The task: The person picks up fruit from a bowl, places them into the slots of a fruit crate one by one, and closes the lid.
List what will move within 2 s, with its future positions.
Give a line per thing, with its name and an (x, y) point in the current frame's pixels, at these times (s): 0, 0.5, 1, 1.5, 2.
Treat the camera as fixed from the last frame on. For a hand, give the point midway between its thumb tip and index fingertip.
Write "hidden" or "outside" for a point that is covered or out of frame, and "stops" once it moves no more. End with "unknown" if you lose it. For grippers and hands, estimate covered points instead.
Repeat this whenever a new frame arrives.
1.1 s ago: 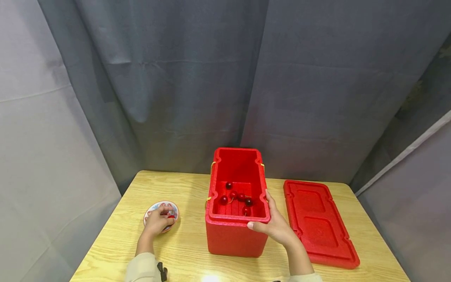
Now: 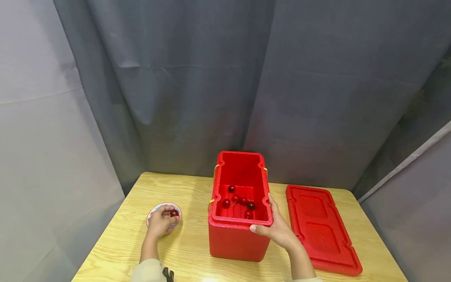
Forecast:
dark red cherry: (174, 213) (177, 211) (182, 205) (200, 199) (204, 188)
left hand: (184, 211) (187, 209) (192, 203) (209, 197) (213, 187)

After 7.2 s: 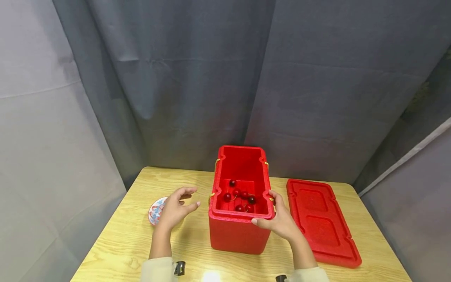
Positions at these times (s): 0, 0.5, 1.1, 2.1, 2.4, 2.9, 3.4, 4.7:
bright red cherry: hidden hidden (167, 210) (167, 209) (170, 209) (173, 209) (172, 208) (183, 193)
left hand: (206, 195) (196, 205) (182, 208) (179, 205) (180, 207) (182, 209) (182, 207) (193, 192)

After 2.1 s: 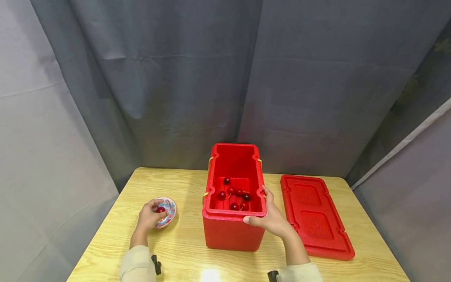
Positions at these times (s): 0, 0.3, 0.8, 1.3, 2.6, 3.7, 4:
bright red cherry: (161, 210) (164, 210) (168, 210) (167, 208) (176, 194) (192, 179) (195, 172)
left hand: (173, 205) (174, 208) (177, 209) (177, 208) (187, 192) (201, 178) (205, 171)

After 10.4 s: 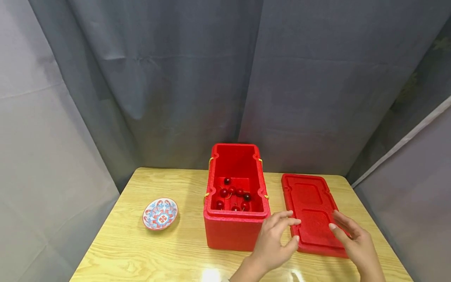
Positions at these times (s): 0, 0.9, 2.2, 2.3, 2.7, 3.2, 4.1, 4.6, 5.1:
red foam crate lid: (313, 210) (313, 210) (314, 211) (316, 209) (315, 211) (315, 210) (330, 204) (322, 195) (296, 181)
left hand: (303, 227) (304, 234) (306, 238) (306, 237) (303, 236) (297, 234) (308, 236) (302, 229) (278, 218)
right hand: (335, 215) (349, 224) (344, 231) (344, 231) (347, 232) (350, 234) (376, 236) (370, 226) (340, 210)

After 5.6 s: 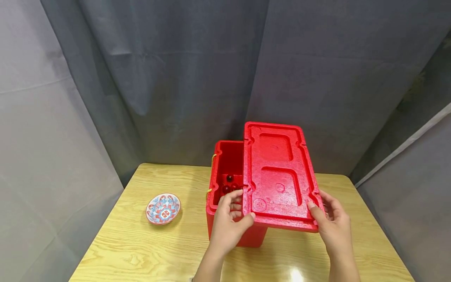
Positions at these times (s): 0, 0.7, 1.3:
red foam crate lid: (278, 168) (257, 160) (246, 148)
left hand: (255, 201) (234, 185) (226, 176)
right hand: (318, 195) (296, 182) (284, 177)

